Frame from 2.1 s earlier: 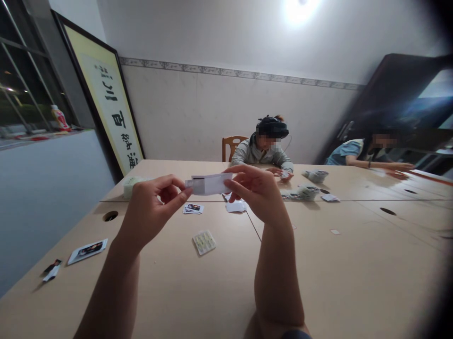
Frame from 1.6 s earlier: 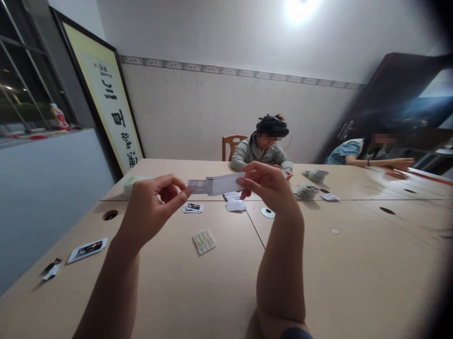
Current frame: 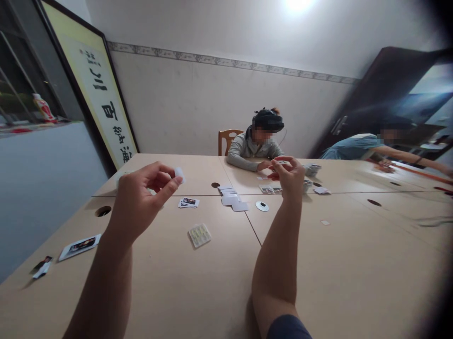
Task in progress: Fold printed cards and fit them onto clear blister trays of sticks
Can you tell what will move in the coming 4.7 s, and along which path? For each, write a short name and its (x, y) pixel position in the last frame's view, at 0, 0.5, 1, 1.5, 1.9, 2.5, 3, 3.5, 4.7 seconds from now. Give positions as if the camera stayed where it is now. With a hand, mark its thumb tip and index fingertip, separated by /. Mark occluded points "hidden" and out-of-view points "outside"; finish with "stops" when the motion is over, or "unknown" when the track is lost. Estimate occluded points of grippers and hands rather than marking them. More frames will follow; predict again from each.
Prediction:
white backing paper slip: (279, 165) (239, 204) (232, 198) (229, 196) (227, 194) hidden hidden hidden hidden
thick stack of white paper slips: (236, 202) (236, 202) (232, 201) (229, 201) (228, 196) (232, 198) (232, 197) (231, 202) hidden
right hand: (270, 161)/(273, 162) (239, 197)/(241, 200) (238, 201)/(237, 198) (229, 194)/(230, 189) (226, 197)/(227, 190) (233, 191)/(233, 186) (233, 195)/(234, 193) (233, 202)/(233, 198) unknown

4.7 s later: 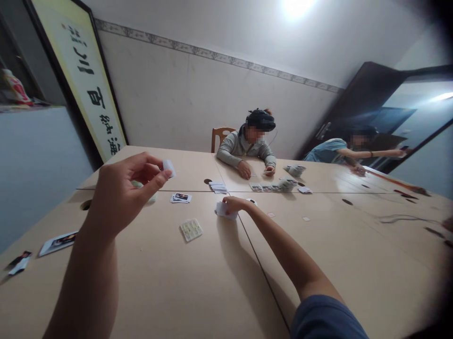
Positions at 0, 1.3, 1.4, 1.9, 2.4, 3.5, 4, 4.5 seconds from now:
thick stack of white paper slips: hidden (220, 208) (220, 207) (221, 198) (219, 204) (224, 200) (224, 199) hidden

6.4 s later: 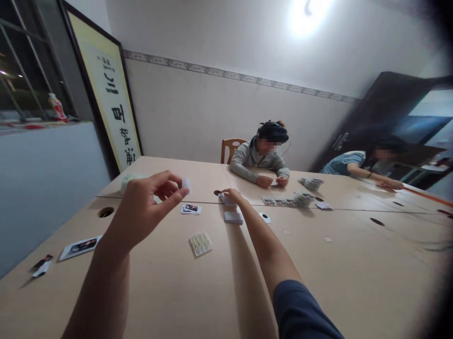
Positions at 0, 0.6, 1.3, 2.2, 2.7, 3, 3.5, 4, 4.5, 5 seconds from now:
thin stack of white paper slips: (227, 199) (229, 201) hidden hidden (229, 200) (228, 201) (229, 203) (236, 201) stops

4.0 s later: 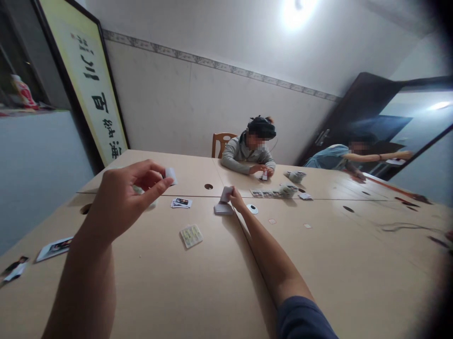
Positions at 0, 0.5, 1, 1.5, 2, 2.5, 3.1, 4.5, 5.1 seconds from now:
small printed card with dark front and white back: (171, 175) (174, 177) (174, 177) (174, 179) (172, 179) (171, 178) (170, 179) (180, 181) (195, 184)
thin stack of white paper slips: (226, 194) (225, 194) (224, 194) (222, 193) (219, 199) stops
left hand: (173, 179)/(168, 180) (175, 181)/(171, 182) (177, 181)/(172, 182) (178, 183)/(172, 185) (176, 182)/(171, 183) (174, 182)/(168, 184) (173, 183)/(167, 184) (179, 185)/(173, 189) (197, 196)/(199, 189)

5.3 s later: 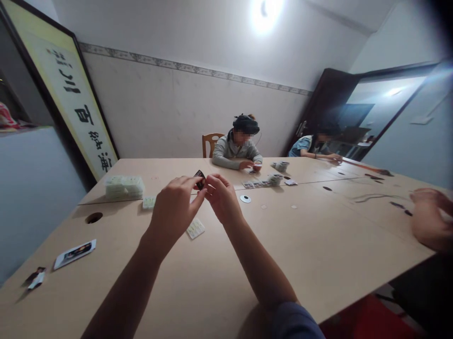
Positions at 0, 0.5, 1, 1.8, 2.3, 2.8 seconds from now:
small printed card with dark front and white back: (200, 178) (209, 176) (293, 170) (290, 169) (301, 168) hidden
left hand: (204, 190)/(204, 182) (214, 196)/(216, 182) (198, 232)/(195, 219) (285, 244)/(274, 243) (263, 229)/(258, 231) (127, 289)/(136, 263)
right hand: (208, 176)/(210, 180) (214, 179)/(219, 178) (291, 169)/(293, 173) (286, 166)/(293, 170) (302, 170)/(311, 170) (370, 183)/(358, 170)

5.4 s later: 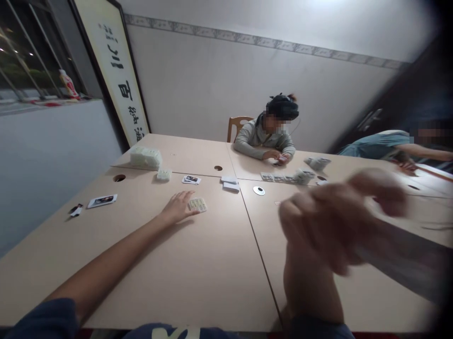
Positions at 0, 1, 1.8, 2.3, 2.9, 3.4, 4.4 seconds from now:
small printed card with dark front and white back: (403, 259) (235, 125) (239, 125) (238, 127) (220, 133) (222, 134) (224, 134)
clear blister tray of yellow-green sticks: (197, 204) (192, 145) (202, 154) (201, 146) (193, 151) (203, 145) (205, 143)
left hand: (199, 211)/(197, 194) (184, 131)/(201, 124) (180, 135)/(200, 122) (200, 138)/(205, 132) (195, 150)/(189, 150) (179, 135)/(181, 120) (193, 141)/(194, 138)
right hand: (388, 203)/(340, 201) (220, 136)/(221, 128) (206, 149)/(216, 136) (216, 145)/(219, 138) (208, 145)/(205, 147) (213, 141)/(214, 145) (209, 143)/(210, 142)

